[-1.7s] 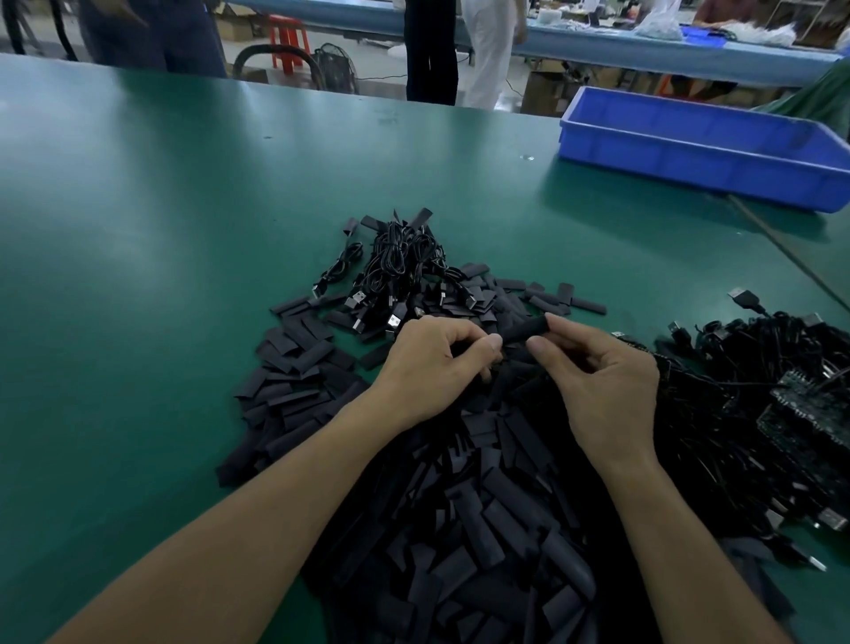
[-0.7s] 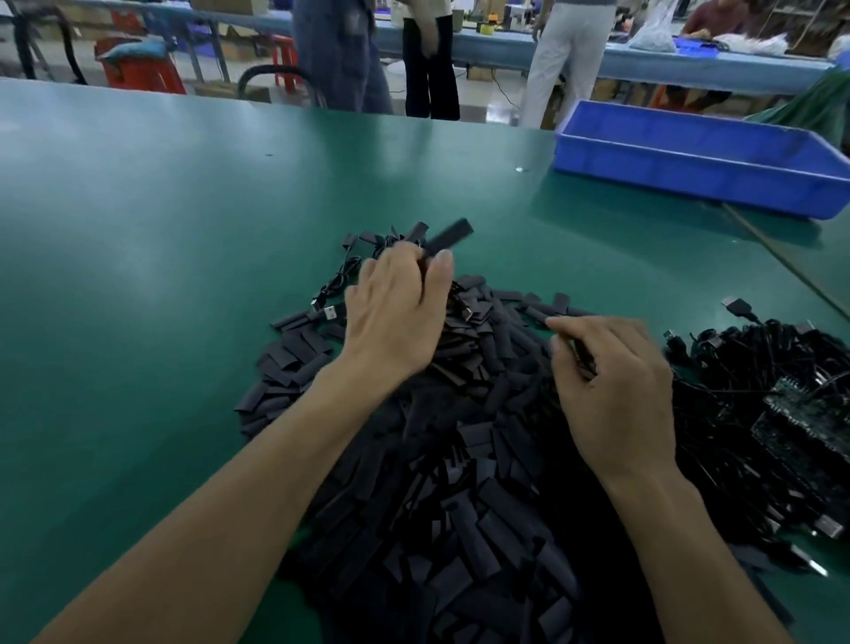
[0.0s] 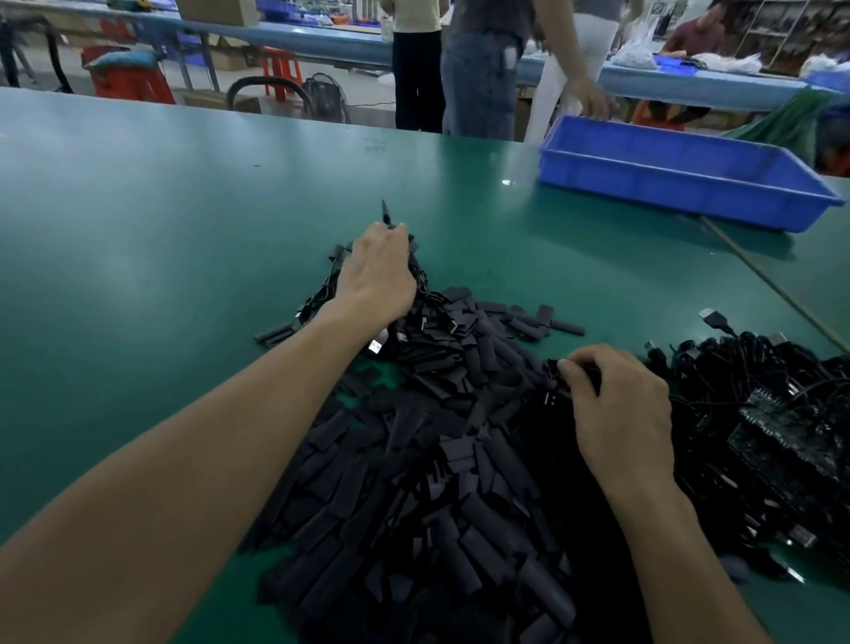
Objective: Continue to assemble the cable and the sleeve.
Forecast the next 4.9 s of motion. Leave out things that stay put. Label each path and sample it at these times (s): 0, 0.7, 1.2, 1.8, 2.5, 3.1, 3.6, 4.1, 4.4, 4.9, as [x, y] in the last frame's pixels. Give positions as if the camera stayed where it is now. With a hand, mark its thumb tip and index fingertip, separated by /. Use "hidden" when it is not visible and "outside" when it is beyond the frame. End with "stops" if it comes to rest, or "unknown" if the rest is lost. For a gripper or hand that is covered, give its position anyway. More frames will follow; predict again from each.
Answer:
black USB cable with circuit board: hidden [548, 366] [547, 369] [531, 356] [458, 287] [472, 361] [469, 348] [478, 365] [473, 353] [480, 362]
flat black sleeve: hidden hidden hidden hidden hidden [513, 401] [521, 367] [521, 374] [535, 366] [532, 366]
circuit board strip with attached black cables: [560, 377] [579, 368] [576, 372] [584, 355] [565, 370] [574, 362] stops
left hand: [390, 266]/[397, 238] [559, 369]/[546, 364] [549, 375]/[541, 373] [522, 331]/[524, 338] [472, 246]/[467, 246] [465, 362]/[481, 330] [466, 352]/[467, 344] [470, 345]/[470, 368] [460, 329]/[461, 375] [472, 340]/[473, 378]
right hand: [568, 359]/[566, 366] [567, 355]/[565, 352] [565, 361]/[550, 359] [589, 323]/[584, 321] [551, 371]/[529, 355] [476, 405]/[477, 392] [526, 352]/[529, 361] [499, 385]/[504, 358] [510, 369]/[520, 352] [511, 370]/[518, 347]

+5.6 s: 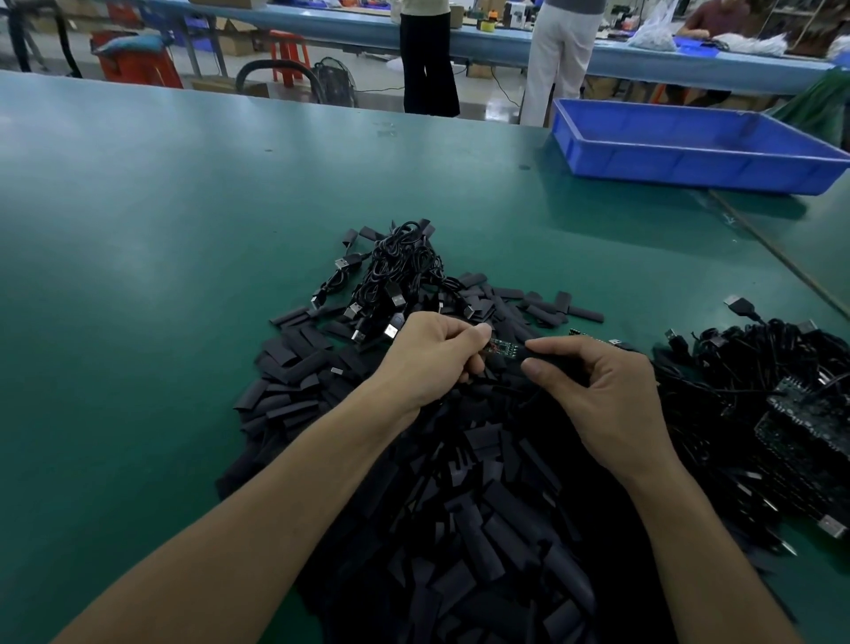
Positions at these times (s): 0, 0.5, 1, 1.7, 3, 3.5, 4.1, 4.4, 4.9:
black USB cable with circuit board: [497, 349] [496, 349] [498, 352] [495, 365] [499, 367] [500, 372] [500, 378] [502, 377] [495, 364]
flat black sleeve: [550, 360] [548, 361] [548, 363] [543, 366] [542, 368] [541, 369] [540, 372] [538, 364] [520, 332]
left hand: [489, 322]/[489, 363] [488, 322]/[489, 360] [489, 322]/[491, 361] [496, 338]/[474, 387] [497, 358]/[495, 366] [503, 363]/[502, 374] [507, 367]/[504, 376] [504, 363]/[504, 371] [505, 348]/[504, 361]
right hand: [522, 365]/[527, 343] [525, 373]/[524, 344] [514, 369]/[525, 344] [515, 372]/[521, 343] [515, 373]/[519, 344] [512, 369]/[518, 353] [515, 372]/[515, 356] [509, 366]/[525, 329] [506, 361]/[542, 298]

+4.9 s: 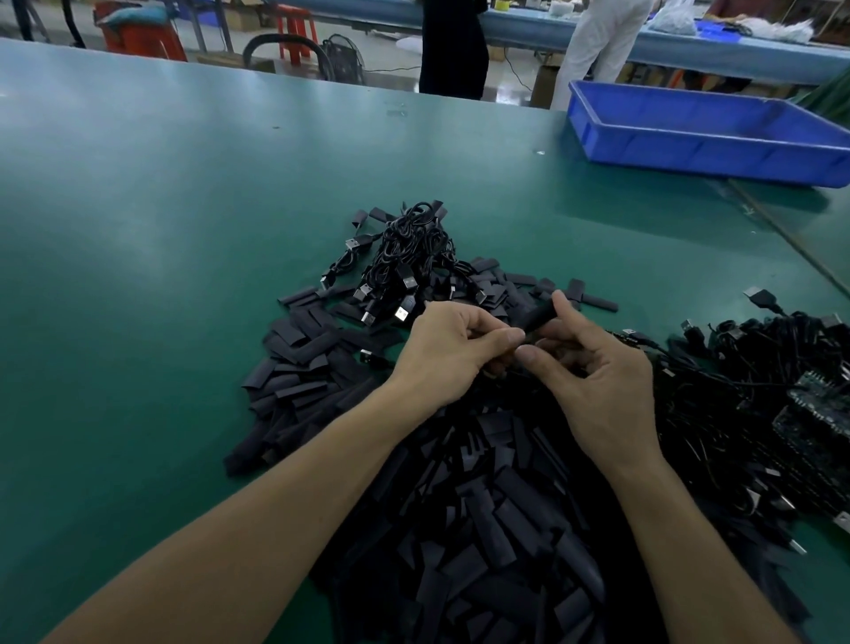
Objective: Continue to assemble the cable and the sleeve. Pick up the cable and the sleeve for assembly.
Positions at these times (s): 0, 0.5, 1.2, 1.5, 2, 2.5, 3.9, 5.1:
black USB cable with circuit board: [507, 349] [519, 354] [522, 363] [523, 361] [519, 367] [495, 300] [401, 272] [401, 272]
flat black sleeve: [534, 317] [551, 326] [548, 330] [550, 329] [542, 332] [536, 273] hidden hidden
circuit board strip with attached black cables: hidden hidden hidden hidden hidden hidden [604, 335] [690, 314]
black USB cable with circuit board: hidden hidden hidden hidden hidden hidden [555, 342] [539, 284]
left hand: [518, 334]/[516, 347] [529, 340]/[521, 348] [523, 346]/[525, 362] [526, 341]/[525, 364] [524, 346]/[521, 363] [504, 290]/[502, 304] [565, 348]/[555, 343] [530, 253]/[531, 264]
right hand: [518, 347]/[558, 283] [566, 320]/[585, 304] [545, 328]/[569, 309] [553, 323]/[575, 293] [540, 336]/[560, 303] [582, 315]/[585, 279] [576, 345]/[570, 338] [660, 286]/[668, 289]

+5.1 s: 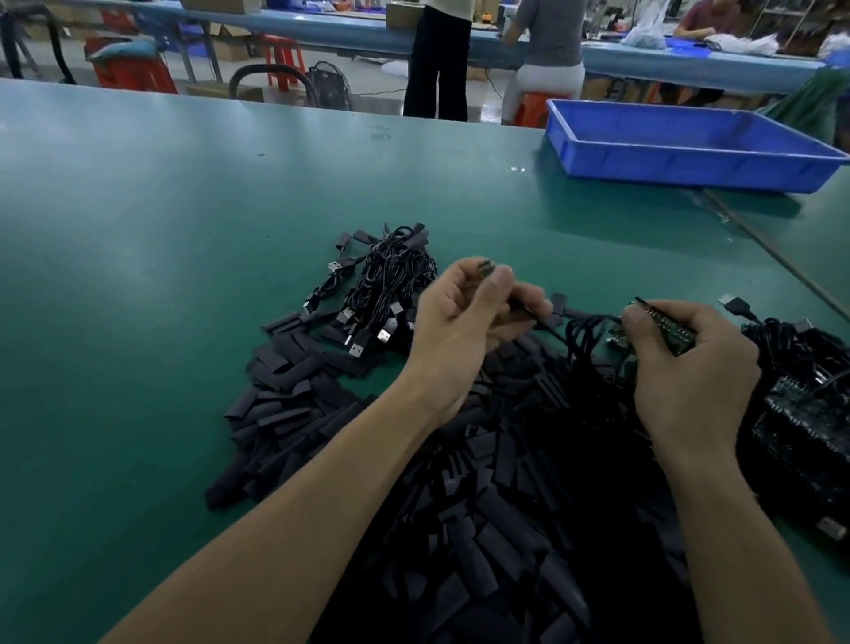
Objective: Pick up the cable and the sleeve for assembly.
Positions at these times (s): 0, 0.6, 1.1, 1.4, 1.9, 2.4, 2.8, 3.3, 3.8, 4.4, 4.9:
circuit board strip with attached black cables: [660, 328] [636, 346] [636, 355] stops
black USB cable with circuit board: [515, 303] [474, 251] [487, 333] [496, 350] [503, 359] [496, 356] [504, 359] [507, 358] [508, 362] stops
flat black sleeve: hidden hidden hidden hidden hidden [527, 400] [547, 370] [557, 366] [552, 370] stops
left hand: [504, 273]/[506, 284] [494, 241]/[500, 234] [485, 336]/[497, 312] [490, 349]/[490, 346] [498, 361]/[492, 357] [491, 354]/[489, 352] [493, 356]/[493, 357] [494, 352]/[492, 358] [494, 359]/[496, 362] [506, 358]/[491, 368] [501, 360]/[501, 371]
right hand: [633, 300]/[642, 302] [623, 353]/[629, 306] [520, 412]/[530, 397] [518, 413]/[521, 393] [528, 372]/[532, 360] [501, 419]/[496, 384] [528, 377]/[525, 351] [539, 363]/[536, 350] [528, 378]/[527, 348] [526, 371]/[522, 352] [523, 377]/[522, 336]

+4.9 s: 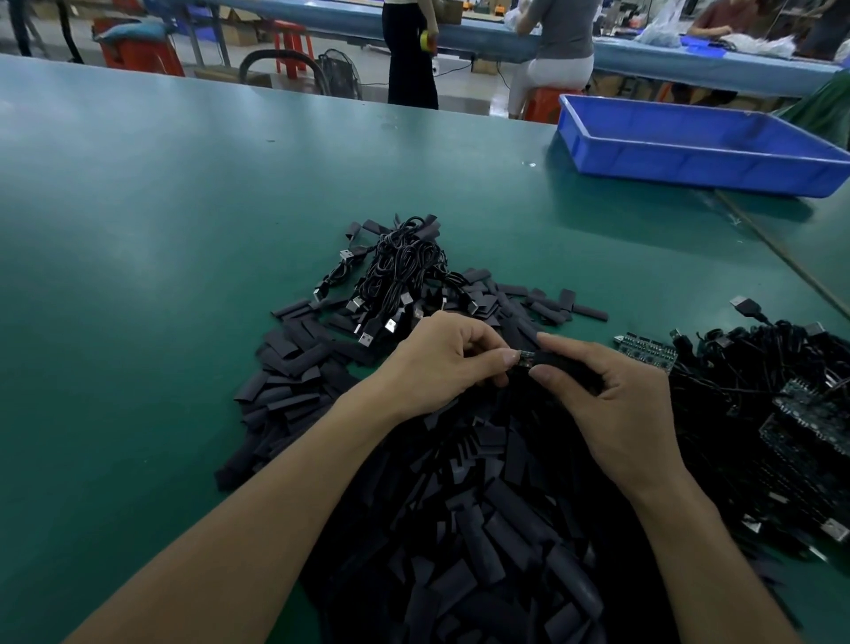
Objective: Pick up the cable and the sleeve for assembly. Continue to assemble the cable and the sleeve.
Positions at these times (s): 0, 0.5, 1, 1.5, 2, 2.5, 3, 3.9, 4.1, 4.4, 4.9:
circuit board strip with attached black cables: [645, 351] [645, 351] [645, 351] [645, 351] [645, 351] [645, 351] [627, 352] [616, 330] [610, 334] [605, 341] [614, 341]
black USB cable with circuit board: [517, 361] [516, 363] [515, 367] [511, 368] [520, 359] [518, 359] [454, 253] [410, 291] stops
flat black sleeve: [559, 367] [559, 371] [556, 372] [552, 373] [551, 339] [540, 340] [494, 213] hidden hidden hidden hidden
black USB cable with circuit board: hidden hidden hidden hidden hidden hidden hidden [580, 327] [576, 332] [568, 340] [524, 307]
left hand: [511, 353]/[511, 364] [508, 359]/[511, 368] [514, 360]/[513, 370] [510, 362]/[513, 374] [514, 349]/[515, 366] [516, 349]/[514, 366] [465, 246]/[464, 264] [579, 336]/[567, 327] [581, 346]/[566, 339] [575, 357]/[560, 353] [538, 290]/[540, 305]
right hand: [534, 370]/[534, 329] [536, 380]/[537, 355] [523, 376]/[531, 350] [514, 380]/[524, 352] [543, 347]/[576, 311] [549, 342]/[561, 319] [600, 339]/[602, 309] [599, 332]/[606, 316] [586, 336]/[597, 321] [584, 341]/[586, 333] [584, 331]/[596, 327]

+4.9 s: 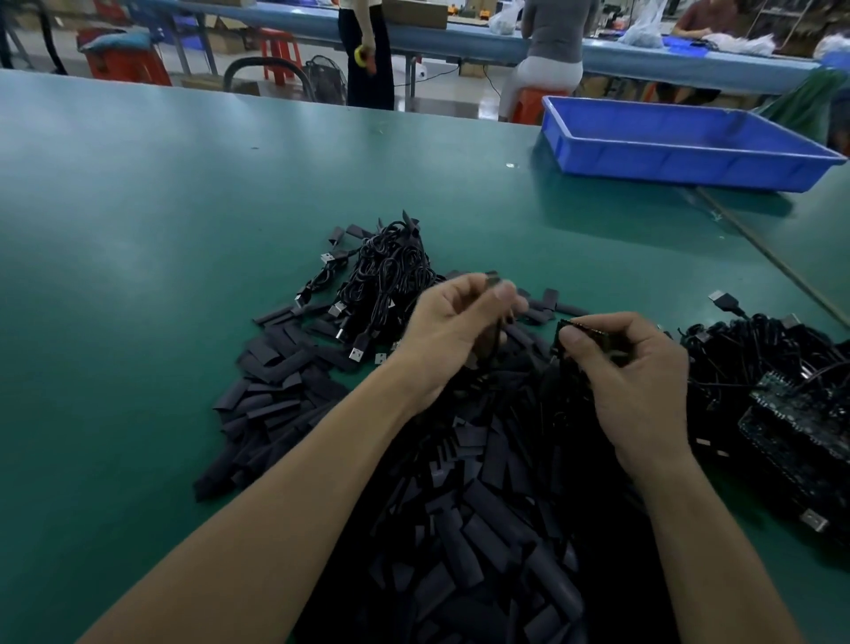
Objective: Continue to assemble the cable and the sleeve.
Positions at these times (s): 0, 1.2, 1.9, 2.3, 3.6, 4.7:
circuit board strip with attached black cables: [590, 340] [555, 332] stops
black USB cable with circuit board: [502, 308] [482, 336] [487, 340] [491, 343] [497, 356] [495, 365]
flat black sleeve: hidden hidden [527, 370] [546, 347] [537, 359] [534, 362]
left hand: [515, 290]/[518, 306] [473, 333]/[487, 320] [473, 340]/[491, 330] [472, 339]/[491, 337] [485, 344]/[504, 343] [493, 359]/[488, 372]
right hand: [563, 331]/[574, 326] [511, 369]/[513, 370] [511, 380]/[507, 355] [531, 354]/[527, 328] [512, 372]/[516, 341] [512, 363]/[517, 348]

